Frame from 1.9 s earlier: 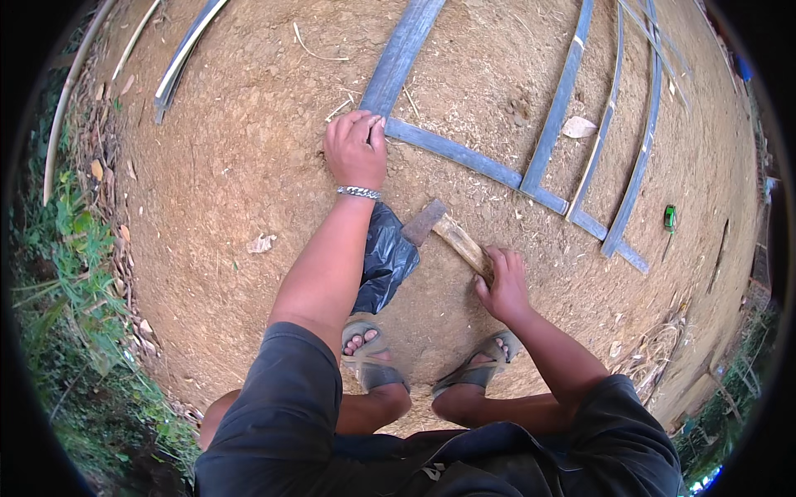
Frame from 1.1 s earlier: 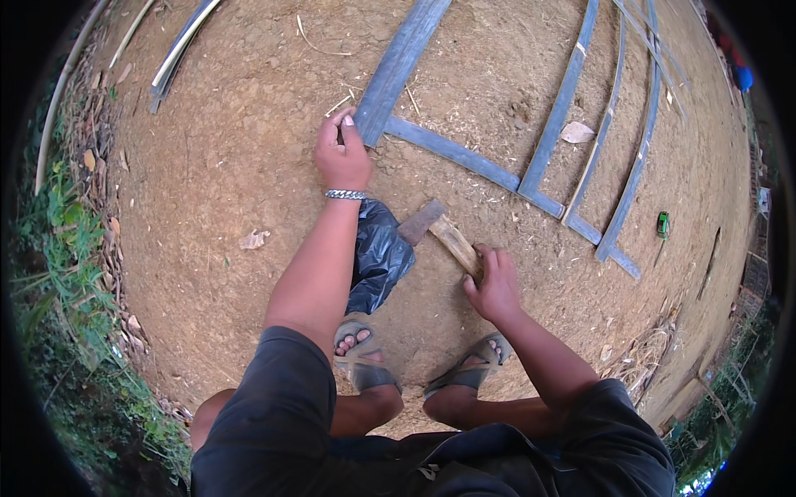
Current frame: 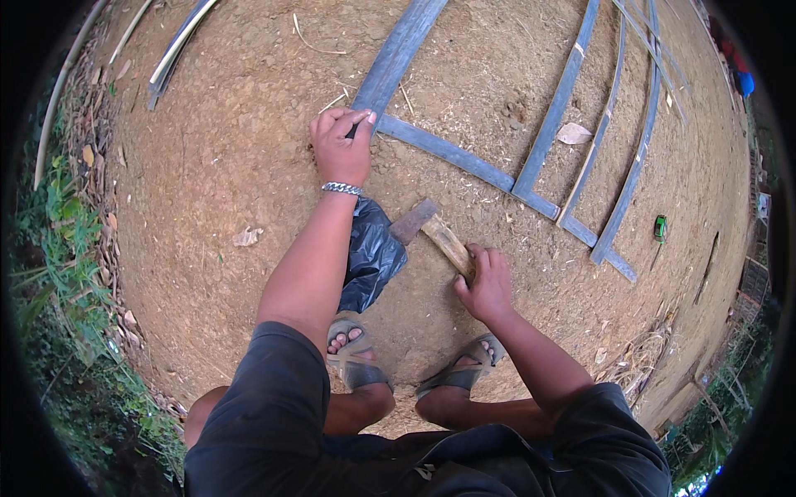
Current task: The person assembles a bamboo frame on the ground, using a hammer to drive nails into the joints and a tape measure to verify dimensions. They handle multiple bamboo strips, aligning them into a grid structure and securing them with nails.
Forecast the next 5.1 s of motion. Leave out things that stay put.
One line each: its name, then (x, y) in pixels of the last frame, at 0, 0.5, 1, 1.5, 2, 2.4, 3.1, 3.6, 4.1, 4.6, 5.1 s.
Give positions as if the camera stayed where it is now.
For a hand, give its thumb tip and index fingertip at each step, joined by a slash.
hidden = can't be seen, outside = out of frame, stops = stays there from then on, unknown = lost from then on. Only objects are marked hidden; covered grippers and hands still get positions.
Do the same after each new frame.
hatchet with wooden handle: (438, 231) (440, 233) (440, 235) (442, 236) (444, 208) (410, 153) (408, 151) (407, 154) (412, 149) (408, 150) (419, 145)
right hand: (462, 278)/(473, 247) (466, 282)/(474, 248) (469, 285)/(474, 248) (471, 291)/(477, 257) (454, 271)/(455, 238) (438, 210)/(437, 167) (435, 209)/(433, 165) (436, 212)/(433, 167) (439, 210)/(435, 164) (438, 208)/(434, 162) (442, 205)/(443, 160)

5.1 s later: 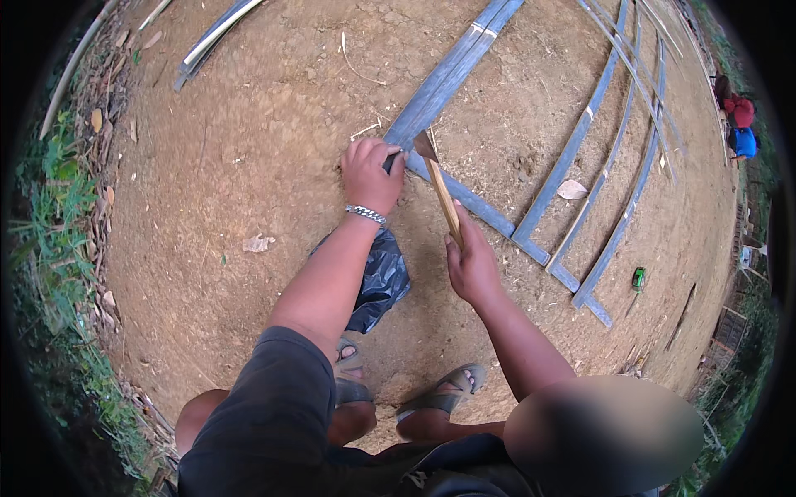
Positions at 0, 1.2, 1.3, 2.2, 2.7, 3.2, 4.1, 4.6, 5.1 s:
hatchet with wooden handle: (439, 184) (438, 178) (437, 178) (391, 192) (404, 201) (405, 186) (402, 185) (412, 186) (481, 296)
left hand: (401, 157)/(395, 149) (395, 186)/(397, 163) (393, 186)/(399, 164) (391, 184)/(400, 165) (392, 183)/(403, 163) (395, 183)/(404, 163) (394, 181)/(402, 161) (395, 180)/(403, 161) (359, 177)/(361, 163)
right hand: (451, 241)/(459, 201) (448, 226)/(453, 192) (450, 225)/(454, 192) (457, 230)/(456, 188) (465, 229)/(464, 193) (464, 225)/(463, 186) (462, 223)/(461, 193) (466, 227)/(464, 197) (497, 321)/(500, 293)

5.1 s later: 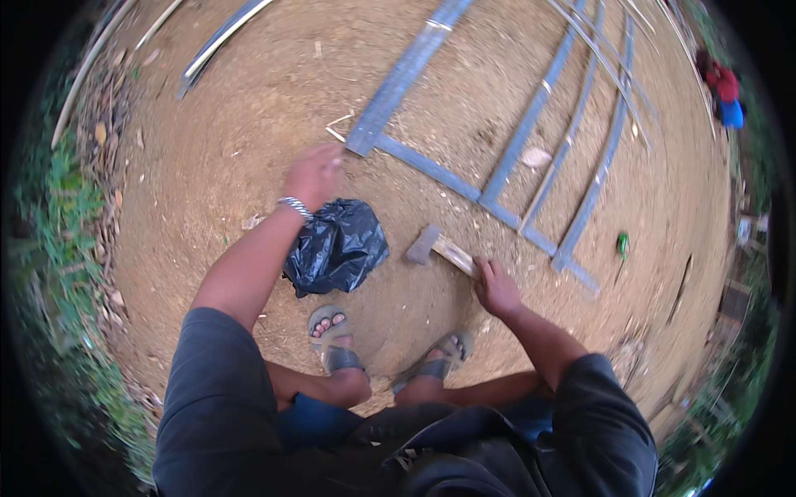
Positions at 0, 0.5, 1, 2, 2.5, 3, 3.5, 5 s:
hatchet with wooden handle: (448, 251) (449, 267) stops
left hand: (335, 162)/(337, 150) (395, 269)/(393, 247) (421, 355)/(427, 320) (414, 346)/(421, 312) (418, 344)/(422, 310) (414, 343)/(416, 307) (420, 346)/(421, 311) (294, 226)/(301, 213)
right hand: (477, 287)/(477, 260) (478, 214)/(491, 198) (479, 181)/(497, 185) (510, 222)/(523, 228) (506, 226)/(515, 232) (466, 199)/(489, 201) (462, 202)/(481, 201) (351, 266)/(339, 250)

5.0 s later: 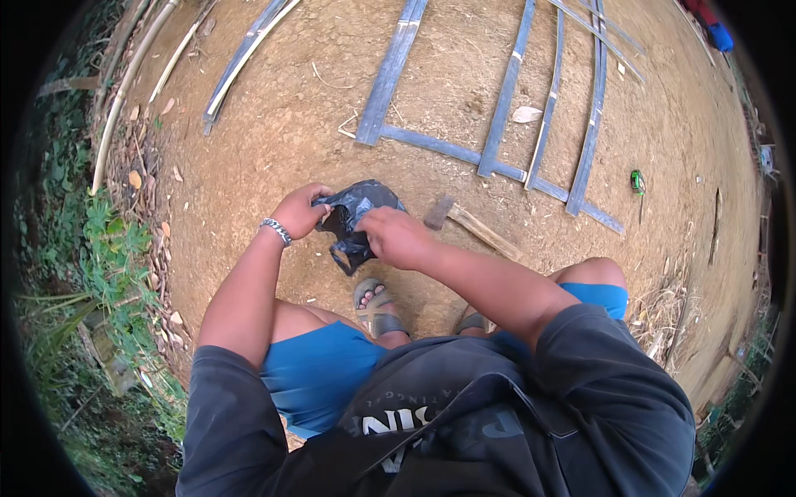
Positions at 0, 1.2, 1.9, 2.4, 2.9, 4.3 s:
green tape measure: (637, 181) (637, 181) (637, 181) (637, 181) (637, 181) (590, 245)
wide bamboo strip: (516, 57) (516, 57) (516, 57) (516, 57) (517, 56) (539, 76)
left hand: (325, 212)/(329, 201) (443, 200)/(446, 174) (458, 224)/(455, 214) (490, 190)/(481, 178) (468, 183)/(453, 159) (513, 196)/(521, 165)
right hand: (377, 233)/(365, 223) (634, 231)/(645, 218) (600, 243)/(604, 230) (617, 168)/(628, 160) (604, 161)/(615, 152) (583, 249)/(589, 234)

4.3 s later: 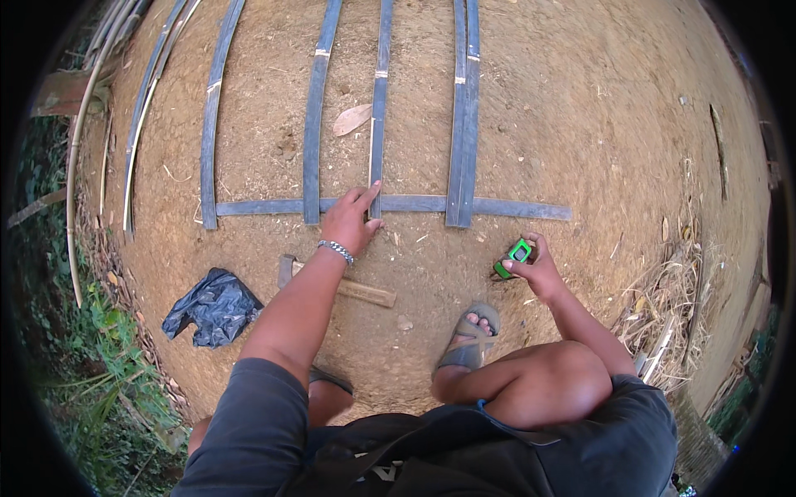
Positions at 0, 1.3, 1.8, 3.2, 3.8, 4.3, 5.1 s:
green tape measure: (516, 256) (511, 276) (509, 275) (438, 300) (436, 323) (404, 305) (390, 303)
narrow bamboo strip with pale edge: (381, 75) (381, 76) (379, 75) (379, 86) (379, 86) (379, 86) (378, 95)
left hand: (380, 224)/(378, 183) (383, 217)/(375, 183) (379, 217)/(373, 182) (430, 288)/(430, 283) (397, 236)/(397, 235) (387, 229)/(385, 225) (376, 214)/(380, 219)
right hand: (506, 263)/(522, 234) (507, 295)/(515, 266) (506, 295)/(514, 266) (438, 330)/(429, 268) (428, 340)/(427, 305) (394, 318)/(401, 290) (375, 318)/(395, 287)

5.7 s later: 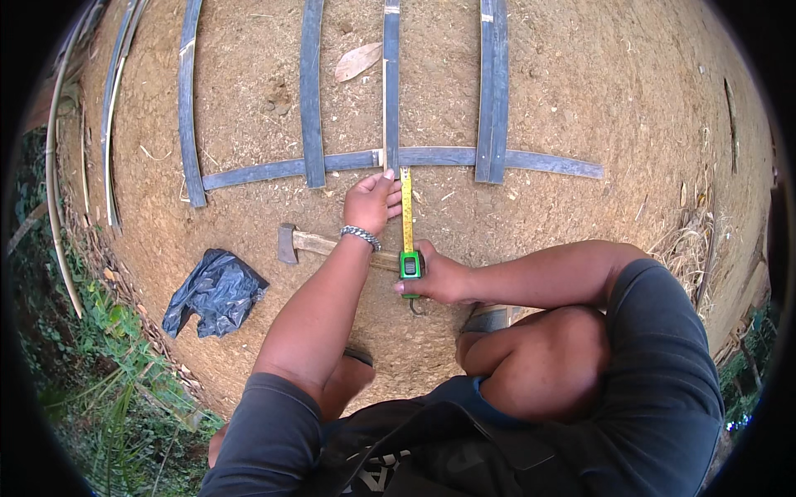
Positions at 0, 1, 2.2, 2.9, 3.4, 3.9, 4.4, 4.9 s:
green tape measure: (410, 270) (410, 268) (494, 253) (582, 244) (583, 243) (586, 247) (589, 253) (593, 260)
narrow bamboo strip with pale edge: (392, 31) (391, 35) (390, 19) (392, 15) stops
left hand: (390, 171)/(395, 176) (391, 176)/(395, 180) (389, 157)/(389, 178) (391, 151)/(388, 175) (398, 150)/(394, 176) (398, 149)/(393, 173) (408, 148)/(400, 178) (377, 158)/(362, 172)
right hand: (396, 290)/(413, 251) (395, 289)/(413, 252) (483, 276)/(496, 232) (565, 246)/(597, 236) (566, 247)/(606, 226) (560, 228)/(586, 194) (407, 170)/(407, 120) (403, 173)/(406, 123)

